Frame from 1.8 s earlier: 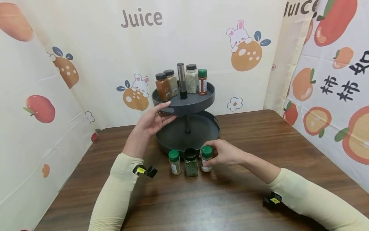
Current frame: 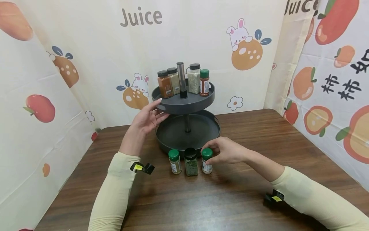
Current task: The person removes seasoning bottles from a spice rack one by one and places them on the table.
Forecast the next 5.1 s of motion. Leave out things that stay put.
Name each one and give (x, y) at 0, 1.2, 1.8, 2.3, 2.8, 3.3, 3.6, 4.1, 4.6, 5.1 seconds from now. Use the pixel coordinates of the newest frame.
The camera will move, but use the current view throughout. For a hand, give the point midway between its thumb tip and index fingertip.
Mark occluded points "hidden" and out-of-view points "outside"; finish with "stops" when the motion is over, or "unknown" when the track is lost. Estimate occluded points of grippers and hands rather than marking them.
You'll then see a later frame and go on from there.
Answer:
left hand: (160, 98) (160, 99) (168, 100) (161, 99) (167, 101) (162, 100) (157, 99) (167, 101) (159, 98) (158, 98)

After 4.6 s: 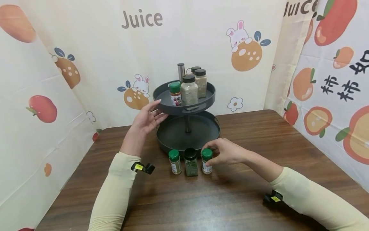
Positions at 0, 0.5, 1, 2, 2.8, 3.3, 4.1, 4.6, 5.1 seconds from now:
black-lidded jar of white seasoning: (190, 92) (190, 92) (190, 92) (190, 92) (190, 92) (185, 92) (186, 92) (187, 85) (187, 84)
right hand: (204, 161) (204, 161) (203, 161) (206, 117) (190, 88) (184, 91) (184, 93) (182, 84) (182, 83)

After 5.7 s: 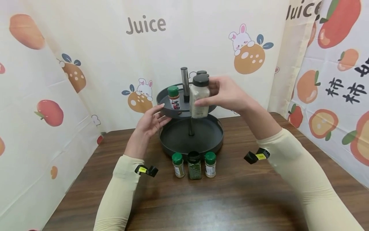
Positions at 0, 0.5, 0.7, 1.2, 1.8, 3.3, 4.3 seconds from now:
black-lidded jar of white seasoning: (199, 96) (211, 119) (216, 125) (222, 134) (225, 147) (224, 160) (223, 158)
right hand: (195, 96) (209, 120) (214, 125) (220, 135) (224, 147) (222, 160) (221, 154)

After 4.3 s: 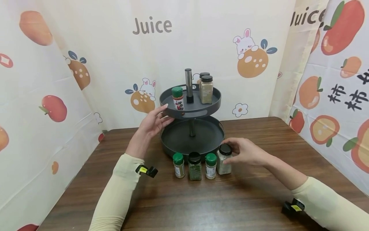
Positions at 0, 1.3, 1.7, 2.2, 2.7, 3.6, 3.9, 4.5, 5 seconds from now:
right hand: (223, 155) (215, 106) (200, 99) (187, 98) (176, 97) (172, 100) (173, 97) (174, 90) (178, 93)

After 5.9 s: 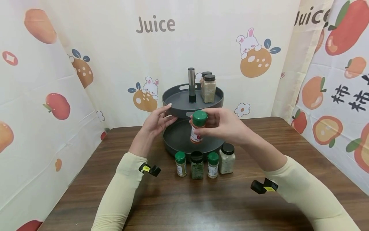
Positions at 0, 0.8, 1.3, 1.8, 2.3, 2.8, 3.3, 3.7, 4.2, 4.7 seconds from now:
green-capped bottle of red spice: (198, 127) (194, 142) (188, 163) (189, 178) (190, 182) stops
left hand: (171, 104) (171, 104) (171, 103) (171, 104) (171, 104) (170, 103) (178, 105) (174, 104) stops
right hand: (193, 126) (191, 140) (184, 163) (185, 180) (185, 183) stops

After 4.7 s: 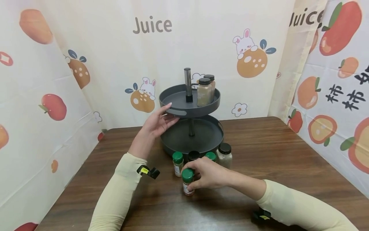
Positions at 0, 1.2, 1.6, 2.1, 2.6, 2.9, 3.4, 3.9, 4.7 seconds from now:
right hand: (185, 183) (184, 184) (184, 184) (184, 184) (184, 185) (183, 183) (188, 167) (197, 153) (200, 150)

